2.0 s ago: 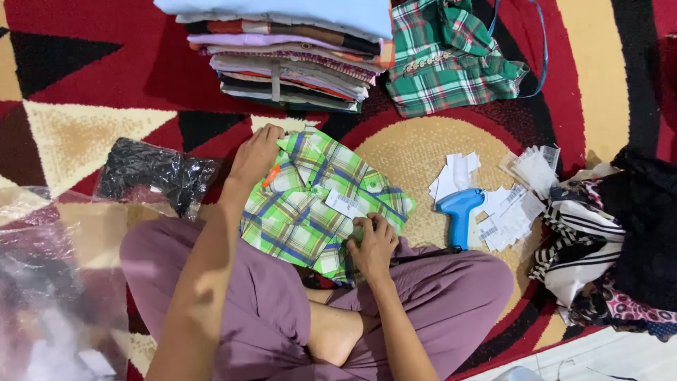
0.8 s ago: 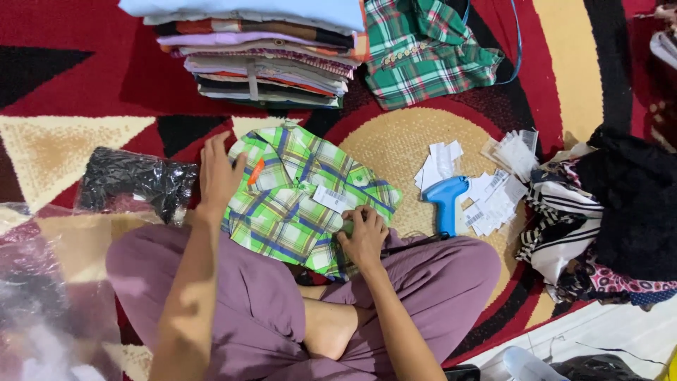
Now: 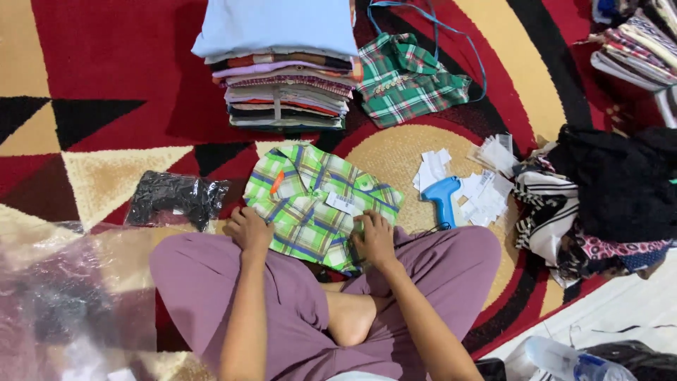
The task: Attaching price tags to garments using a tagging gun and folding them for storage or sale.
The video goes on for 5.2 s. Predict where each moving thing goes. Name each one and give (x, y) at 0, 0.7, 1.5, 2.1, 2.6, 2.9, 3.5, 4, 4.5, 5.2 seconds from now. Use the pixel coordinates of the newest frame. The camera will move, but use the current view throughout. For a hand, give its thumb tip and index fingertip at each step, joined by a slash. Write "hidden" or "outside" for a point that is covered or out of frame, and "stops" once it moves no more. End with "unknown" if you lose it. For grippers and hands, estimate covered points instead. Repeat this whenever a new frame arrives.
lime green plaid shirt: (319, 206) (319, 205) (331, 202) (381, 101) outside (266, 4) (268, 13) stops
dark green plaid shirt: (409, 81) (409, 81) (409, 81) (409, 81) (409, 81) (409, 81) (405, 72) (409, 84) (341, 257) (300, 198)
left hand: (270, 223)/(249, 213) (274, 195)/(267, 180) (316, 231)/(301, 225) (307, 89)/(308, 56) outside (186, 3)/outside (250, 227)/(249, 220) (320, 240)/(341, 247) (313, 240)/(342, 237) (239, 204)/(246, 211)
right hand: (355, 236)/(357, 222) (365, 210)/(372, 206) (373, 213)/(375, 211) (466, 98)/(467, 45) outside outside (360, 117)/(368, 86) (397, 110)/(377, 91) (399, 272)/(343, 280) (378, 231)/(379, 212)

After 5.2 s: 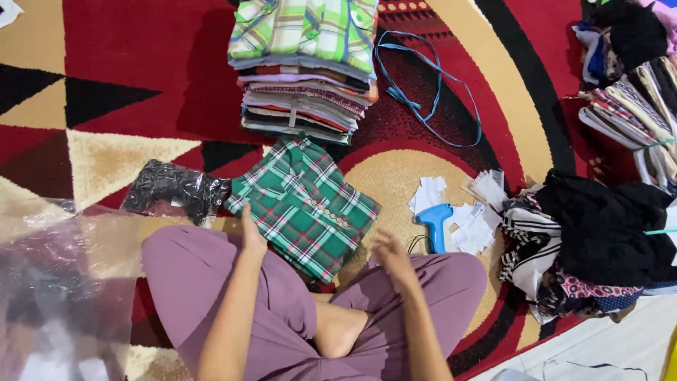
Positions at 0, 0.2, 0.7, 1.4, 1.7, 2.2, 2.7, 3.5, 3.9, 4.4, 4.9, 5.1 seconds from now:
dark green plaid shirt: (304, 206) (303, 207) (316, 214) stops
blue tagging gun: (435, 222) (435, 222) (435, 222) (435, 222) (435, 222) (435, 222) (435, 222) (435, 222) (435, 222) (435, 217) (442, 214) (398, 229)
white barcode price tag: hidden hidden hidden hidden hidden (466, 243) (452, 223) (332, 258) (326, 247) (310, 238) (320, 240) (320, 236)
left hand: (246, 204)/(249, 212) (257, 216)/(243, 221) (263, 226)/(236, 219) (300, 222)/(295, 201) (302, 229)/(296, 207) (302, 226)/(298, 206) (301, 227)/(297, 210) (339, 259)/(331, 260) (327, 253)/(326, 249) (313, 243)/(312, 237) (319, 243)/(317, 252) (320, 241)/(316, 238)
right hand: (377, 247)/(379, 229) (340, 249)/(359, 241) (368, 235)/(384, 213) (362, 236)/(366, 213) (467, 217)/(467, 224) (460, 237)/(473, 232) (459, 220)/(464, 217) (341, 247)/(339, 247) (372, 234)/(371, 231) (428, 232)/(452, 223) (434, 220)/(440, 207) (383, 238)/(386, 236)

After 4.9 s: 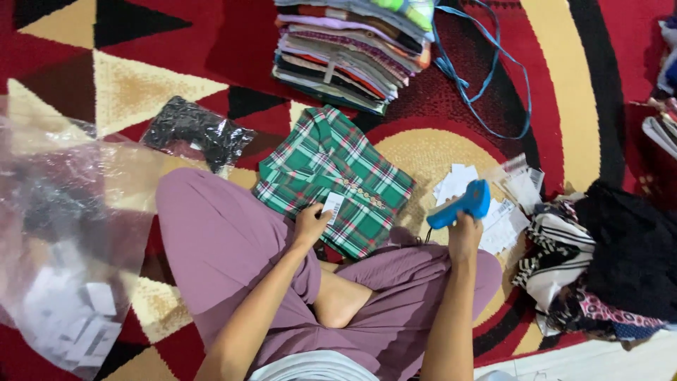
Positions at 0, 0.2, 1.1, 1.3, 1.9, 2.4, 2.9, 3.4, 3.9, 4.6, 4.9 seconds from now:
blue tagging gun: (465, 203) (414, 210) (380, 204) (380, 203) (380, 203) (380, 211) stops
small plastic bag of black fasteners: (198, 133) (198, 133) (200, 128) (199, 131) (216, 138) (221, 139) (218, 135) (231, 143) (233, 143) (232, 142) (228, 141)
left hand: (331, 211)/(328, 218) (332, 208)/(328, 205) (239, 155)/(221, 139) (246, 149)/(246, 149) (263, 154)/(260, 154) (258, 155)/(260, 144) (259, 147)/(258, 134) (262, 160)/(264, 151) (270, 161)/(269, 159) (267, 158)/(267, 158) (274, 171)/(270, 159)
right hand: (455, 208)/(465, 196) (398, 217)/(400, 215) (372, 218)/(375, 202) (374, 218)/(371, 205) (371, 216)/(364, 210) (260, 159)/(261, 146) (261, 147)/(260, 142) (291, 151)/(289, 151) (296, 154)/(295, 154) (283, 166)/(282, 165) (285, 169)/(286, 167)

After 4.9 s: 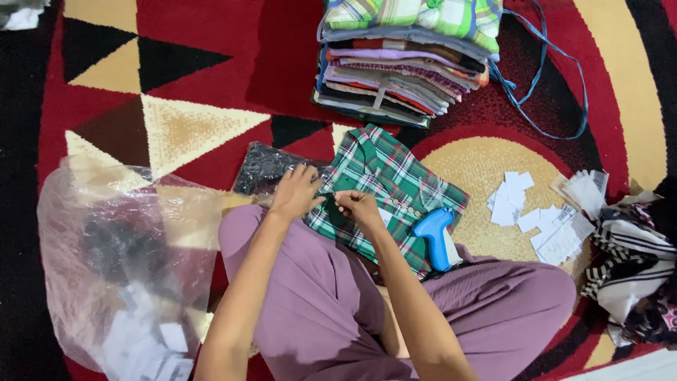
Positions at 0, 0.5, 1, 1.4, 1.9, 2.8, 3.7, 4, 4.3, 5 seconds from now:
blue tagging gun: (434, 231) (434, 231) (434, 231) (435, 231) (486, 249) (453, 265) (457, 282) (466, 286) (462, 290) (443, 286)
white barcode price tag: (383, 217) (383, 217) (383, 217) (383, 217) (383, 217) (410, 231) (435, 238) (440, 238) (434, 238) (432, 243)
left hand: (322, 198)/(317, 187) (362, 221)/(364, 215) (364, 228)/(364, 222) (347, 217)/(347, 216) (344, 222)/(343, 202) (411, 225)/(403, 211) (430, 236)/(430, 235) (431, 239)/(439, 240) (424, 240)/(430, 241) (417, 251)/(421, 235)
right hand: (335, 197)/(334, 195) (358, 228)/(357, 225) (407, 252)/(405, 247) (427, 248)/(456, 222) (466, 247)/(482, 235) (423, 265)/(424, 243) (423, 285)/(424, 261) (420, 291)/(420, 267) (423, 293)/(419, 280) (433, 286)/(434, 277)

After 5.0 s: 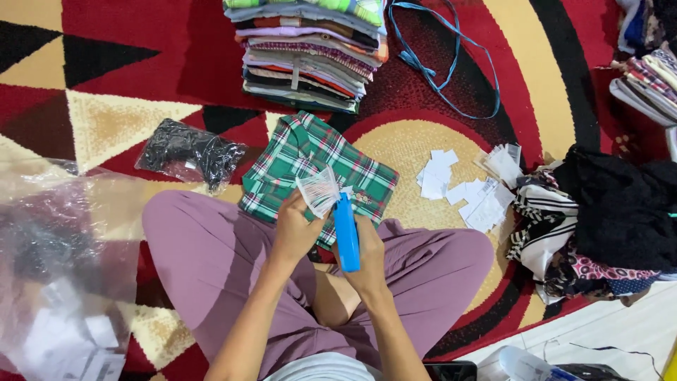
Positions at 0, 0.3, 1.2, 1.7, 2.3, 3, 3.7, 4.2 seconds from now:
blue tagging gun: (346, 230) (349, 230) (336, 233) (371, 189) (375, 193) stops
white barcode price tag: (338, 195) (324, 200) (307, 208) (252, 201) (241, 207) (309, 206) (325, 218) (338, 219)
left hand: (327, 205)/(328, 189) (326, 210)/(330, 197) (301, 202)/(299, 204) (239, 198)/(239, 197) (227, 205)/(229, 207) (300, 207)/(301, 206) (321, 217)/(325, 214) (338, 218)/(340, 216)
right hand: (342, 235)/(344, 227) (333, 240)/(330, 229) (311, 244)/(314, 228) (366, 211)/(380, 182) (264, 188)/(269, 181) (309, 218)/(312, 216) (328, 220)/(328, 224) (333, 219)/(333, 224)

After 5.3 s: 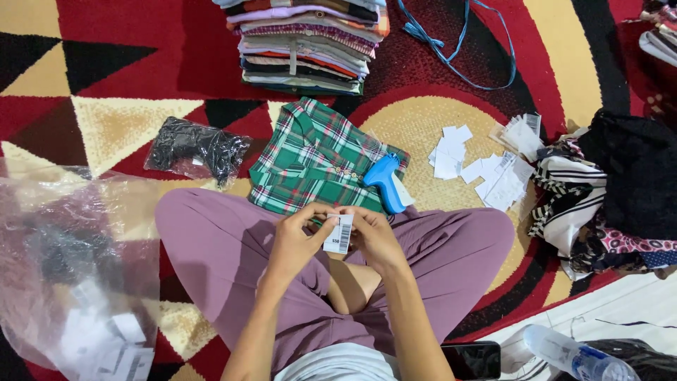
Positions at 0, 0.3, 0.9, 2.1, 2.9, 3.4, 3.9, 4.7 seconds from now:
blue tagging gun: (384, 178) (384, 178) (384, 178) (384, 178) (384, 178) (381, 176) (389, 175) (344, 204)
white barcode price tag: (338, 233) (338, 236) (336, 240) (338, 232) (332, 219) (327, 209) stops
left hand: (334, 218)/(336, 211) (335, 219)/(333, 213) (338, 219)/(340, 215) (346, 230)/(345, 222) (329, 209)/(325, 205) (324, 209)/(321, 194) (297, 178)/(285, 164) (301, 174)/(291, 167)
right hand: (346, 210)/(336, 213) (343, 215)/(336, 214) (343, 213)/(340, 221) (360, 204)/(355, 205) (361, 209)/(354, 203) (387, 200)/(394, 181) (383, 193)/(402, 172) (325, 205)/(322, 201)

